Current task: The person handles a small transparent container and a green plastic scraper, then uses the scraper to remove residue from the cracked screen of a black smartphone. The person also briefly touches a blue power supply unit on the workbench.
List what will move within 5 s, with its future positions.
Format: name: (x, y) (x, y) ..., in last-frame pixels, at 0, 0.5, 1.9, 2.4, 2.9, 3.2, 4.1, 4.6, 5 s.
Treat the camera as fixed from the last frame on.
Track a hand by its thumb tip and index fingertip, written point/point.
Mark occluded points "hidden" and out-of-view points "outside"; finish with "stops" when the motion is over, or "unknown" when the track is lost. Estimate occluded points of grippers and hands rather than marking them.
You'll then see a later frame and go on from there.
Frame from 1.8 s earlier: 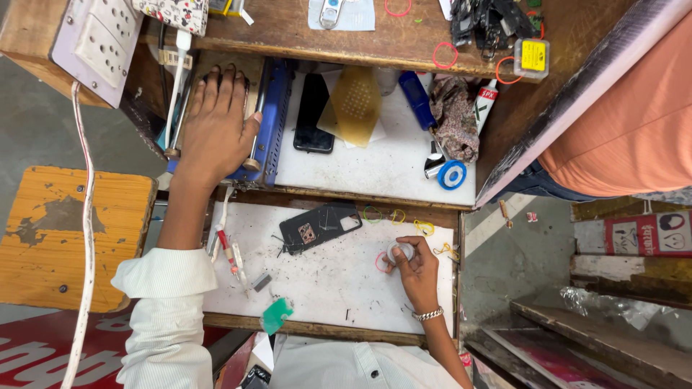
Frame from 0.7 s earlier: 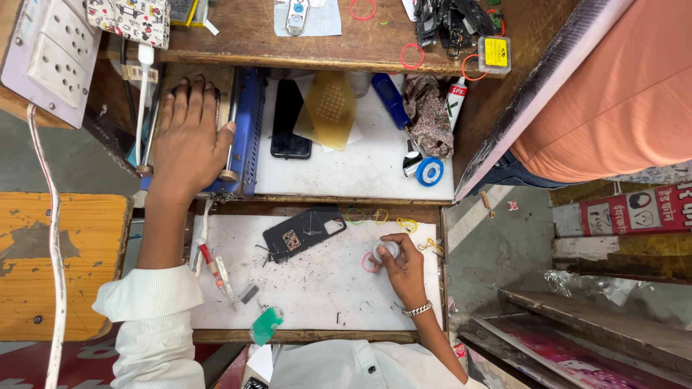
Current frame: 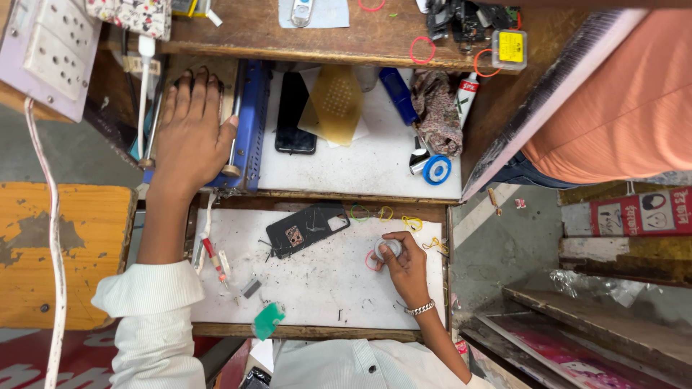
left hand: (234, 117)/(211, 80) (235, 116)/(211, 81) (234, 117)/(210, 79) (236, 117)/(213, 79) (233, 117)/(212, 79) (232, 117)/(210, 77) (217, 119)/(203, 82) (238, 122)/(214, 82) (239, 123)/(216, 81)

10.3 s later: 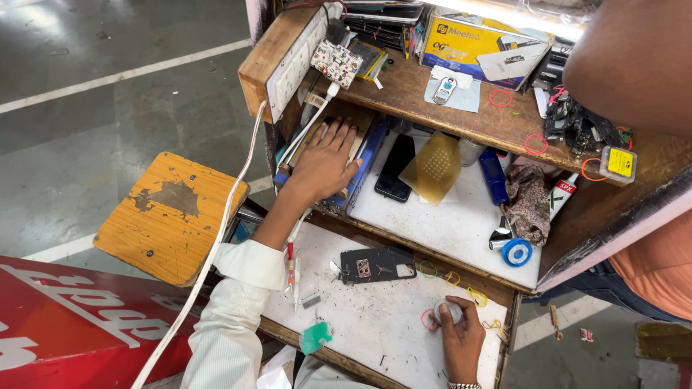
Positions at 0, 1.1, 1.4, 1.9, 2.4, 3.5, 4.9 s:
black smartphone with cracked screen: hidden (327, 155) (310, 181) (402, 347) (414, 342) (418, 334) (418, 334)
green plastic scraper: (315, 338) (315, 338) (315, 338) (315, 338) hidden (315, 337) (435, 291)
small round transparent container: (448, 313) (445, 320) (447, 323) (485, 366) (466, 369) (456, 386) (450, 383)
left hand: (362, 159)/(353, 123) (305, 194)/(322, 165) (287, 210)/(285, 195) (424, 313)/(432, 315) (429, 319)/(436, 304) (317, 333)/(317, 329) (435, 288)/(438, 283)
right hand: (441, 308)/(445, 300) (438, 314)/(443, 307) (439, 317)/(444, 309) (480, 359)/(488, 354) (461, 362)/(467, 356) (451, 379)/(459, 375) (443, 377)/(452, 375)

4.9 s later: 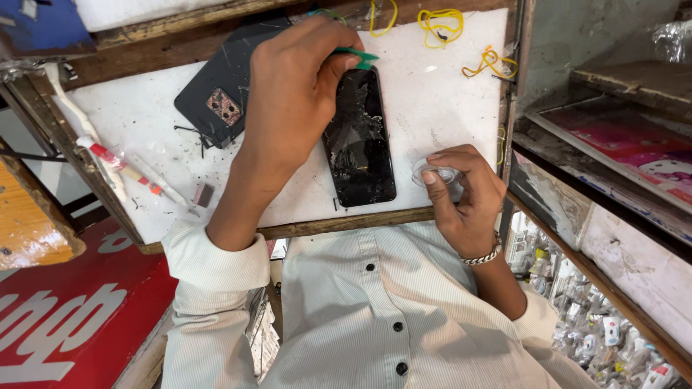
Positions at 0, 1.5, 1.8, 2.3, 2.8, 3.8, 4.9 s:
green plastic scraper: (359, 57) (396, 110) (398, 130) (402, 137) (394, 113) (401, 131) (396, 127)
small round transparent container: (437, 173) (399, 202) (399, 202) (401, 200) (404, 197) (403, 196) (445, 224)
left hand: (355, 54)/(353, 43) (392, 104)/(396, 98) (389, 113)/(390, 112) (383, 122)/(385, 120) (384, 96)/(395, 91) (401, 110)/(411, 103) (320, 260)/(331, 285)
right hand: (426, 170)/(437, 161) (381, 201)/(390, 196) (382, 200)/(391, 194) (383, 199)/(393, 193) (387, 196)/(398, 189) (389, 195)/(399, 190) (422, 230)/(427, 215)

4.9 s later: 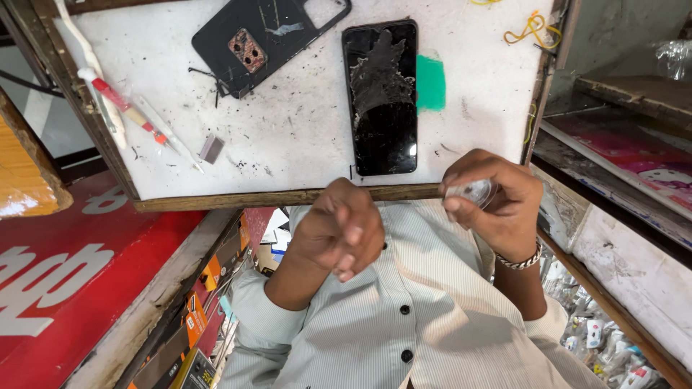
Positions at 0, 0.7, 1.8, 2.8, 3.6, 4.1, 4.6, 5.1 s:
small round transparent container: (469, 192) (454, 192) (434, 212) (415, 215) (411, 195) (415, 227) (418, 236) (392, 232)
left hand: (341, 214)/(352, 240) (340, 178)/(340, 142) (439, 200)/(442, 190) (245, 233)/(215, 213) (332, 199)/(367, 184) (381, 205)/(382, 187) (365, 252)/(363, 254) (304, 202)/(329, 198)
right hand: (444, 198)/(451, 183) (431, 212)/(439, 167) (403, 229)/(448, 132) (399, 196)/(399, 210) (395, 213)/(395, 192) (397, 230)/(387, 215) (397, 253)/(388, 238) (393, 242)/(372, 226)

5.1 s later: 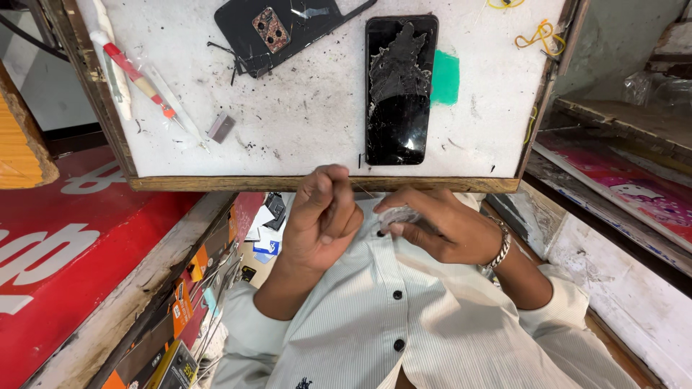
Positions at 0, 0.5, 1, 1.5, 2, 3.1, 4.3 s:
small round transparent container: (399, 218) (426, 208) (453, 170) (471, 141) (502, 83) (498, 27) (478, 51)
left hand: (317, 183)/(343, 180) (381, 209)/(386, 196) (387, 168)/(383, 166) (382, 151)/(376, 149) (371, 113)/(380, 100) (367, 124)/(364, 71) (368, 157)/(358, 102)
right hand: (400, 228)/(381, 211) (401, 221)/(398, 209) (422, 178)/(420, 168) (432, 154)/(434, 142) (456, 89)/(454, 87) (482, 66)/(450, 54) (472, 53)/(425, 47)

